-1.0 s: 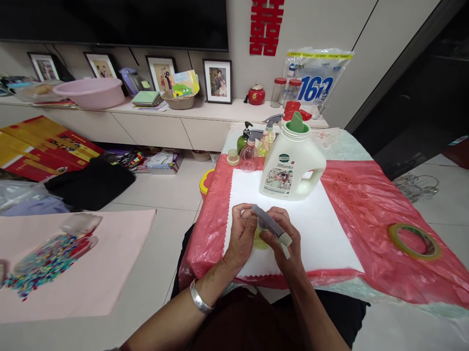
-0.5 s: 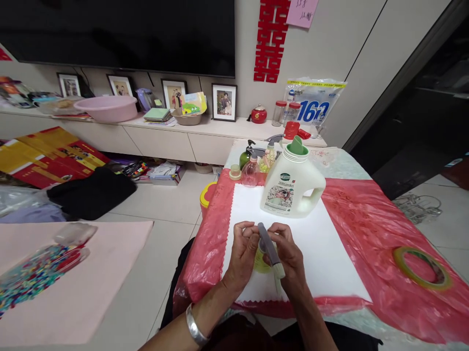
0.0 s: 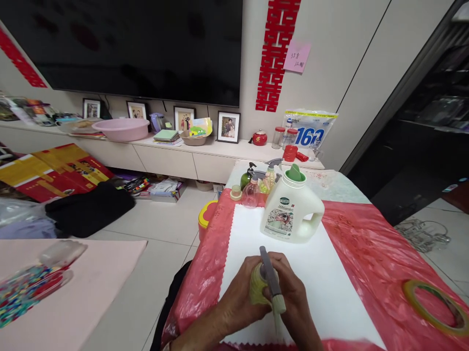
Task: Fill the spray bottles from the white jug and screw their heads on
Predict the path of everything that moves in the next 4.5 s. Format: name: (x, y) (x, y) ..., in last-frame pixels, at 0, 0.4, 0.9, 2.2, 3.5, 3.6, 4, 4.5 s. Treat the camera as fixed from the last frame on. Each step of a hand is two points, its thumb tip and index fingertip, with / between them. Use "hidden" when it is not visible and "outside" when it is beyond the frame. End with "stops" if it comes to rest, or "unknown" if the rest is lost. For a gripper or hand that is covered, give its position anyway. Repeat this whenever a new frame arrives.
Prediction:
yellow translucent spray bottle: (259, 286) (244, 216) (247, 213) (259, 214) stops
grey and pale green trigger spray head: (271, 277) (244, 196) (249, 194) (266, 195) stops
white jug with green spout: (291, 210) (291, 210) (290, 211) hidden (332, 239) stops
left hand: (269, 302)/(268, 263) (251, 226)/(237, 204) (253, 221)/(239, 205) (264, 227)/(253, 205) (237, 271)/(237, 301) (235, 268)/(234, 301) (236, 263)/(235, 293) (238, 263)/(236, 295)
right hand: (266, 284)/(263, 257) (327, 241)/(331, 229) (310, 215)/(309, 210) unknown

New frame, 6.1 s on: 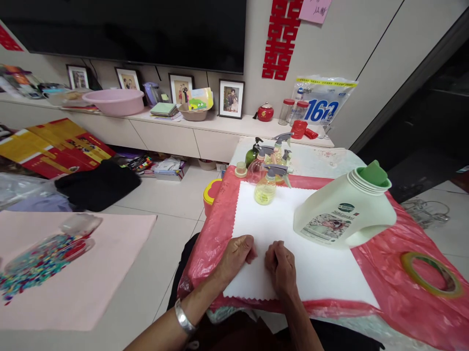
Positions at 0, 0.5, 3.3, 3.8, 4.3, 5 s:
yellow translucent spray bottle: (265, 192) (266, 189) hidden hidden (263, 236) (259, 235)
grey and pale green trigger spray head: (276, 172) (276, 172) (257, 217) (312, 198) (257, 189) (251, 200)
left hand: (253, 236)/(255, 255) (275, 200)/(260, 174) unknown
right hand: (277, 241)/(272, 264) (275, 244)/(273, 264) (261, 229)/(259, 214) (288, 204)/(286, 189) (262, 193)/(262, 192) unknown

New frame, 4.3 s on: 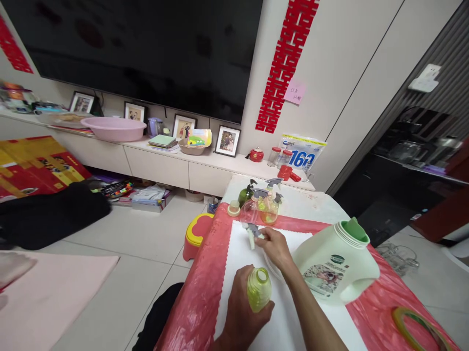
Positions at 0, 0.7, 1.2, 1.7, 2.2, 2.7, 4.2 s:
yellow translucent spray bottle: (259, 290) (254, 289) (258, 283) (260, 279) stops
grey and pale green trigger spray head: (253, 232) (245, 243) stops
white jug with green spout: (334, 266) (334, 266) (340, 271) (347, 276) (336, 311) (319, 303) (297, 300)
left hand: (260, 301)/(251, 270) (261, 297)/(248, 268) (263, 292)/(249, 263) (264, 292)/(250, 262) stops

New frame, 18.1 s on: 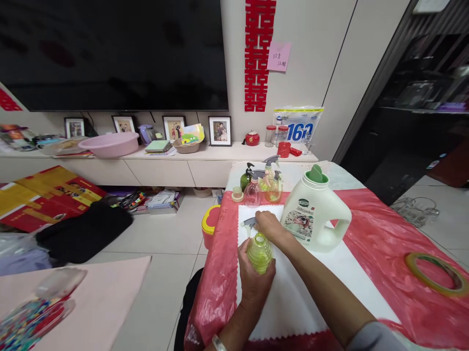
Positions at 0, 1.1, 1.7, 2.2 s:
grey and pale green trigger spray head: (251, 223) (288, 211) (274, 234) (271, 237)
left hand: (268, 259)/(248, 240) (273, 261)/(254, 239) (274, 260)/(254, 239) (261, 253)/(259, 236)
right hand: (250, 225)/(254, 218) (278, 220)/(283, 206) (267, 241)/(262, 228) (270, 243)/(262, 230)

